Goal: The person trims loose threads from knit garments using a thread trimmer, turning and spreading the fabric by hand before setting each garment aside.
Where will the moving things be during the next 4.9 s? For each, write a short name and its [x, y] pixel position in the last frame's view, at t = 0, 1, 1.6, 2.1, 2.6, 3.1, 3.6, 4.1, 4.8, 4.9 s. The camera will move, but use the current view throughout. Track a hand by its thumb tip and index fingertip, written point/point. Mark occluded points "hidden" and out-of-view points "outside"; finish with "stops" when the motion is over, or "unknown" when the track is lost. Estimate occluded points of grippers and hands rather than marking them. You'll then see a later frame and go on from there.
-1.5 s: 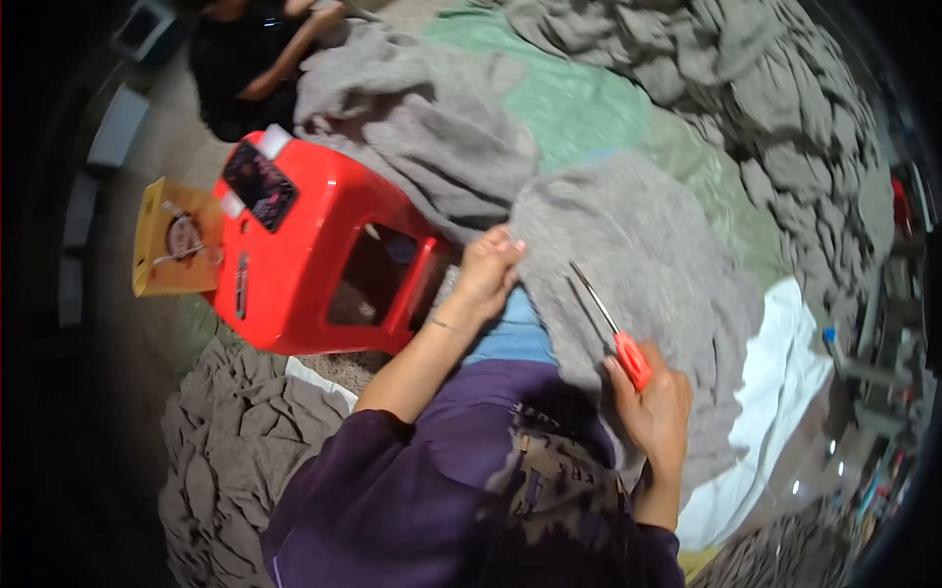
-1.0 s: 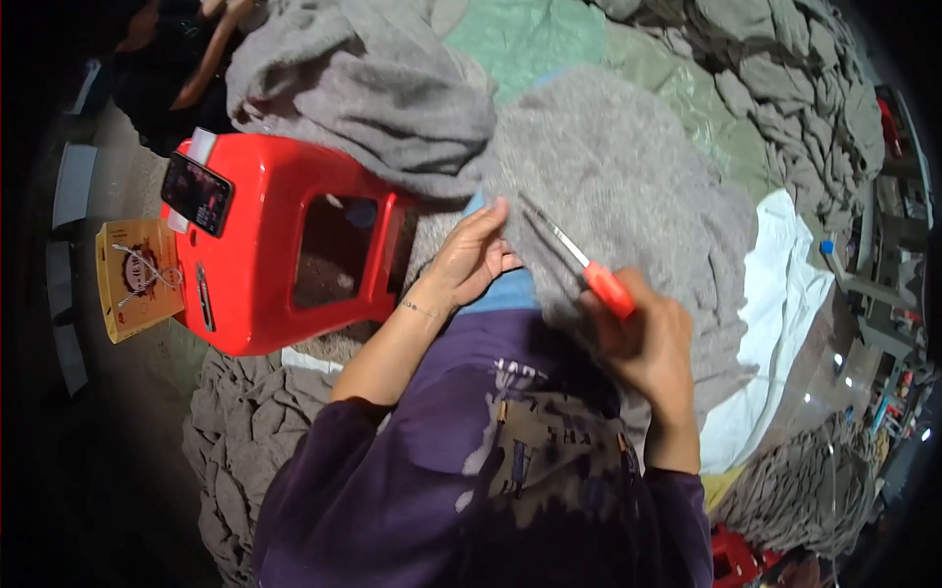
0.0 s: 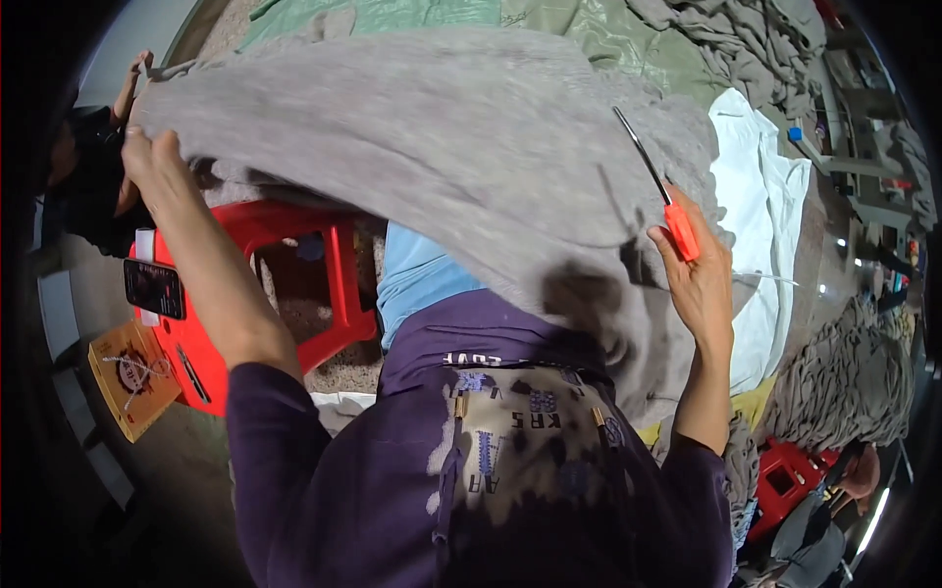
red-handled thread trimmer: [676, 220] [677, 276] [682, 294] [698, 216] [493, 169] [545, 180] [615, 206] [688, 191] [701, 172] [683, 159]
gray knit cardigan: [471, 162] [467, 174] [462, 164] [491, 166] [488, 154] [495, 165] [503, 165] [502, 169] [271, 57] [226, 76]
left hand: [154, 114]/[164, 98] [257, 87]/[255, 73] [262, 116]/[277, 105] [380, 93]/[374, 90] [408, 94]/[405, 96] [367, 74]/[380, 76] [471, 85]/[466, 91] [502, 110]/[462, 48] [150, 81]/[111, 82] [114, 124]/[72, 139]
right hand: [651, 235]/[667, 193] [631, 279]/[668, 243] [653, 315]/[653, 272] [676, 227]/[691, 206] [519, 191]/[528, 179] [552, 200]/[567, 183] [614, 225]/[631, 213] [664, 199]/[669, 174] [672, 173]/[685, 145] [661, 161]/[668, 136]

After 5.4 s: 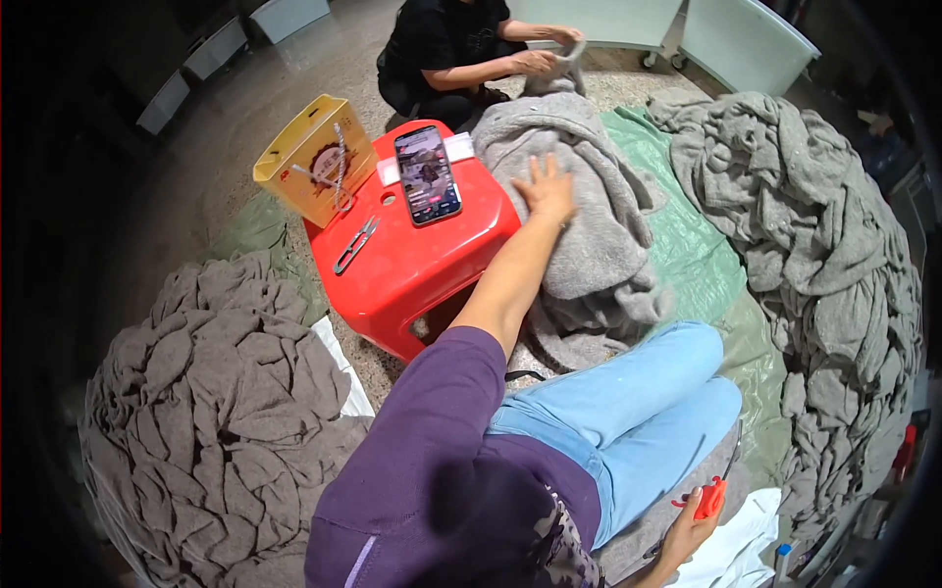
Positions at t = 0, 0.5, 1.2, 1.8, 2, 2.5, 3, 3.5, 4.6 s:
red-handled thread trimmer: [712, 495] [685, 544] outside hidden hidden [681, 580] [661, 521] [787, 576] hidden
gray knit cardigan: hidden [715, 522] [715, 522] [692, 584] outside [627, 567] [656, 521] [694, 557] [733, 484]
left hand: [577, 202]/[572, 167] [621, 330]/[636, 303] [660, 416]/[677, 410] [670, 503]/[699, 484] [665, 523]/[688, 492] [582, 539]/[599, 531] [631, 527]/[636, 528] [707, 562]/[729, 550] [811, 315]/[818, 301]
right hand: [700, 492]/[716, 481] [674, 536]/[687, 543] [699, 580]/[714, 580] unknown

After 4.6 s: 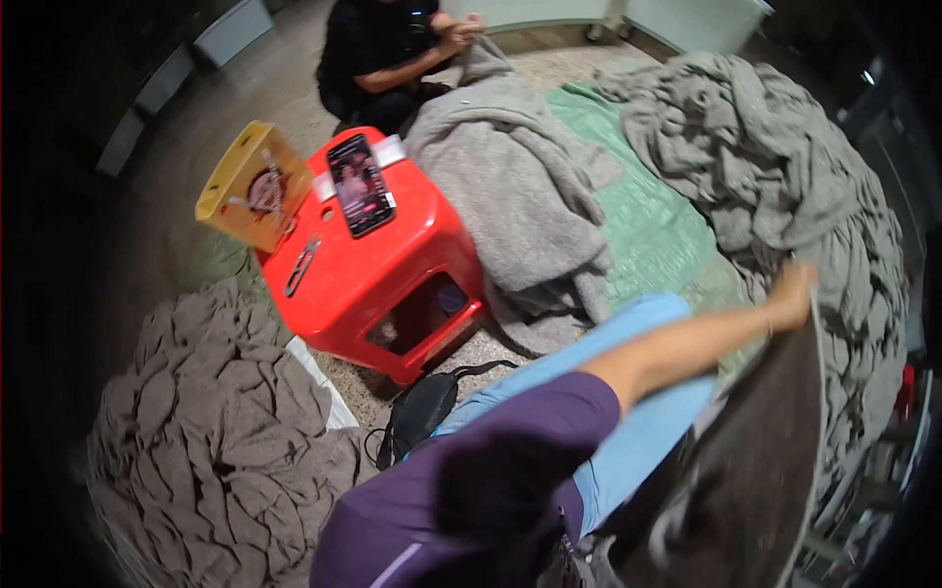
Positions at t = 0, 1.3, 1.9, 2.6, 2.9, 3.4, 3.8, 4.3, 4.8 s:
red-handled thread trimmer: hidden [651, 417] [646, 409] [638, 400] [642, 421] [625, 437] [623, 475] [694, 501] [654, 488]
gray knit cardigan: [729, 470] [660, 413] [656, 408] [657, 403] [654, 402] [651, 402] [652, 407] [654, 411] [654, 364]
left hand: [800, 294]/[806, 280] [605, 373]/[615, 350] [610, 335]/[607, 328] [609, 340]/[616, 333] [603, 358]/[606, 331] [589, 396]/[599, 333] [585, 401]/[598, 334] [606, 474]/[632, 474] [592, 186]/[609, 180]
right hand: outside [650, 443]/[666, 442] [644, 431]/[659, 431] [634, 418]/[649, 423] [633, 437]/[651, 442] [623, 456]/[641, 457] [623, 490]/[642, 491] [681, 502]/[698, 486] [609, 495]/[667, 472]

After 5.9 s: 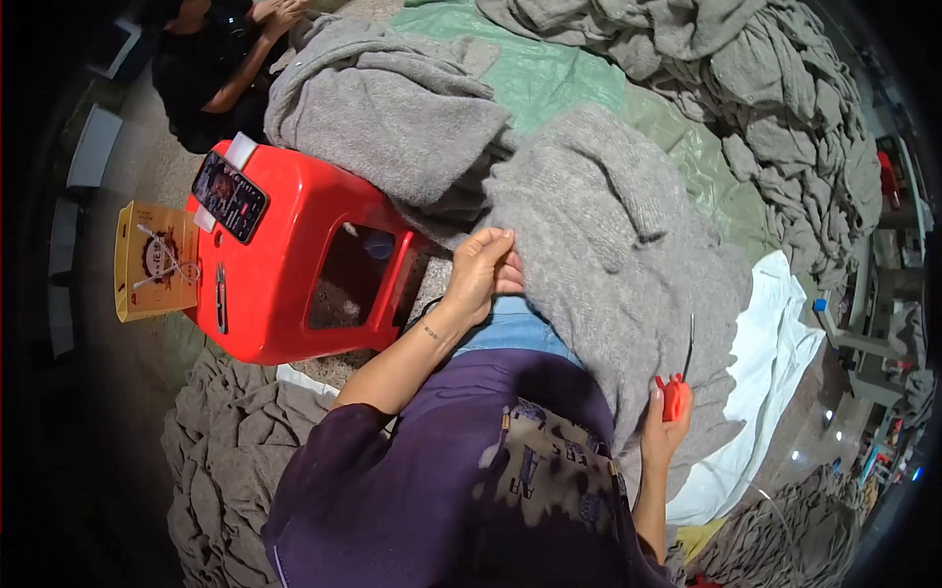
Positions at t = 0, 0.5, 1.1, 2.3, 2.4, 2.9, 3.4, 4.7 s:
red-handled thread trimmer: [676, 391] [694, 399] [747, 263] [563, 317] [558, 319] [581, 327] [579, 362] [739, 357]
gray knit cardigan: [611, 250] [592, 259] [616, 246] [626, 250] [626, 253] [632, 256] [622, 259] [651, 248]
left hand: [516, 235]/[518, 251] [569, 286]/[569, 285] [530, 126]/[534, 158] [502, 203]/[519, 200] [499, 203]/[517, 202] [496, 218]/[531, 223] [508, 241]/[519, 256] [603, 154]/[618, 157]
right hand: [655, 399]/[677, 381] [668, 424]/[689, 393] [724, 274]/[748, 257] [556, 325]/[573, 323] [553, 328]/[569, 326] [573, 338]/[588, 333] [578, 375]/[592, 365] [724, 348]/[733, 338]

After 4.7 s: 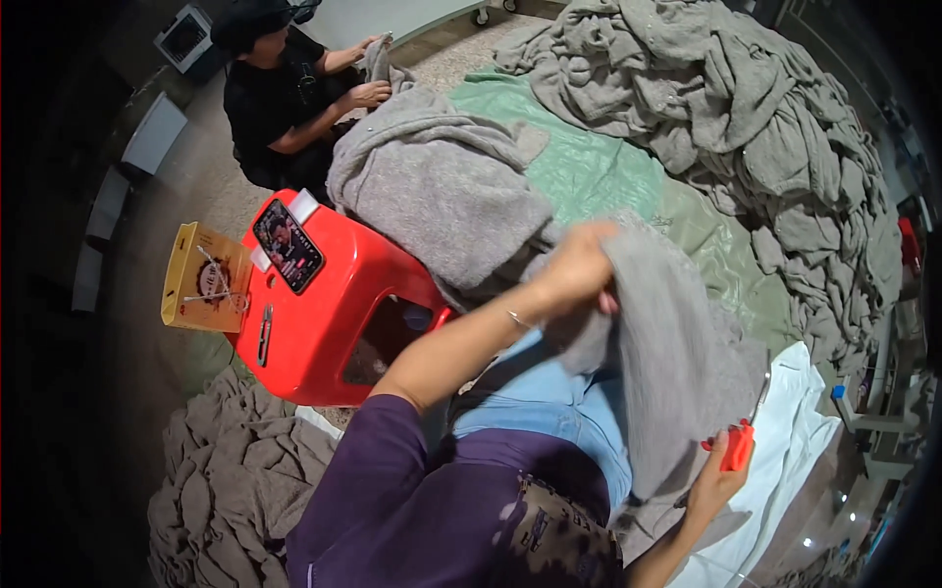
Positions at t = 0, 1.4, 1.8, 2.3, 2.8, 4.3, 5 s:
red-handled thread trimmer: [740, 442] [692, 438] [773, 464] [675, 450] [652, 469] [757, 443] [705, 454]
gray knit cardigan: [655, 345] [465, 207] stops
gray knit cardigan: hidden [714, 440] [708, 411] [622, 375] [622, 396] [691, 306] [643, 333]
left hand: [622, 254]/[636, 257] [562, 226]/[568, 199] [684, 350]/[708, 343] [484, 166]/[490, 144] [686, 365]/[703, 380] [756, 100]/[756, 93] [614, 327]/[614, 318]
right hand: [725, 435]/[736, 425] [674, 452]/[696, 440] [752, 449]/[777, 440] [640, 455]/[691, 446] [622, 467]/[669, 467] [723, 436]/[744, 426] [693, 455]/[709, 446]

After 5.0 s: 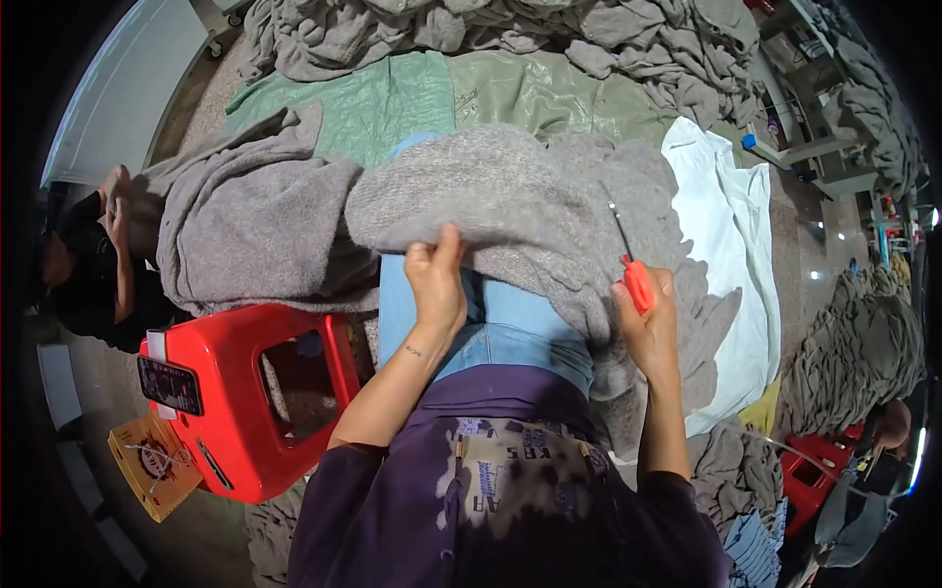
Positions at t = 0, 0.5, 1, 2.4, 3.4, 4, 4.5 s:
red-handled thread trimmer: [634, 278] [653, 329] [623, 326] [595, 321] [554, 312] [545, 300] [624, 298]
gray knit cardigan: [493, 206] [497, 208] [493, 209] [492, 214] [484, 215] [488, 217] [460, 222]
left hand: [442, 227]/[440, 217] [534, 243]/[533, 235] [526, 259]/[518, 247] [482, 265]/[471, 264] [479, 284]/[463, 275] [462, 282]/[451, 270] [252, 157]/[233, 147]
right hand: [621, 287]/[633, 267] [643, 340]/[661, 342] [618, 338]/[644, 339] [590, 333]/[606, 329] [555, 323]/[584, 321] [536, 313]/[554, 300] [606, 323]/[631, 279]

